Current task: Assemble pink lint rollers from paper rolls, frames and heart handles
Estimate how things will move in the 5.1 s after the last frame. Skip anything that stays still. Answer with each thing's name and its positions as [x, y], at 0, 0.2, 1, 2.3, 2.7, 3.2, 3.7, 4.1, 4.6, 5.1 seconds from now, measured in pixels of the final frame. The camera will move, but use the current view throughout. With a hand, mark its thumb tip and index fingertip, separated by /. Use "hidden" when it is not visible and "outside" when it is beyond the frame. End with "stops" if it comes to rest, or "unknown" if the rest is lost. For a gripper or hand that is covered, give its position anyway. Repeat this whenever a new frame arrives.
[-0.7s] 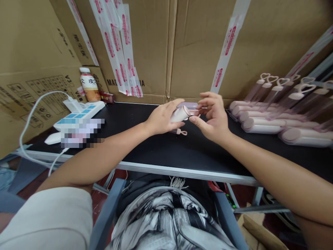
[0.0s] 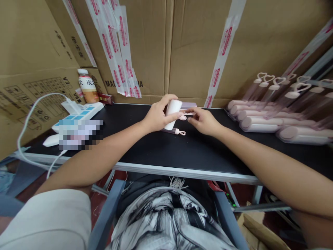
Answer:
white paper roll: [173, 113] [169, 112] [169, 111] [169, 107] [173, 108] [175, 109] [168, 104] [169, 105] [170, 106] [171, 108]
small pink end cap: [183, 118] [183, 118] [188, 123] [185, 116] [185, 114] [185, 115] [188, 120] [190, 122] [192, 125] [187, 116]
left hand: [181, 116]/[177, 101] [178, 109]/[172, 100] [174, 103]/[165, 100] [165, 95]/[159, 100] [166, 96]/[164, 100] [168, 97]/[166, 101] [161, 93]/[159, 98] [164, 93]/[162, 98] [165, 95]/[163, 100] [167, 95]/[164, 100]
right hand: [188, 119]/[185, 113] [187, 123]/[182, 117] [186, 125]/[184, 120] [184, 120]/[191, 122] [182, 118]/[189, 120] [182, 119]/[187, 119] [181, 122]/[181, 121] [188, 127]/[186, 125] [191, 128]/[190, 126] [184, 119]/[191, 121]

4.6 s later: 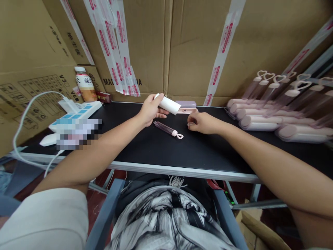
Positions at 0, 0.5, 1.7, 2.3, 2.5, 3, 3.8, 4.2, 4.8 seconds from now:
white paper roll: [169, 105] [170, 106] [178, 107] [180, 108] [179, 106] [177, 104] [166, 97] [163, 97] [166, 99]
small pink end cap: [191, 124] [186, 115] [191, 106] [190, 104] [189, 99] hidden hidden hidden hidden
pink roller frame: [187, 111] [187, 111] [187, 111] [187, 111] [187, 111] [187, 111] [187, 113] [193, 130] [192, 128]
left hand: [164, 93]/[162, 98] [165, 94]/[163, 99] [177, 104]/[171, 107] [182, 115]/[176, 112] [181, 112]/[175, 110] [180, 109]/[174, 105] [169, 97]/[166, 101] [167, 95]/[164, 101] [171, 98]/[166, 103]
right hand: [190, 127]/[189, 125] [183, 118]/[191, 120] [188, 109]/[192, 107] [191, 110]/[192, 105] [195, 109]/[201, 85] [192, 111]/[190, 95] [197, 114]/[196, 112] [197, 112]/[196, 112] [192, 120]/[194, 122]

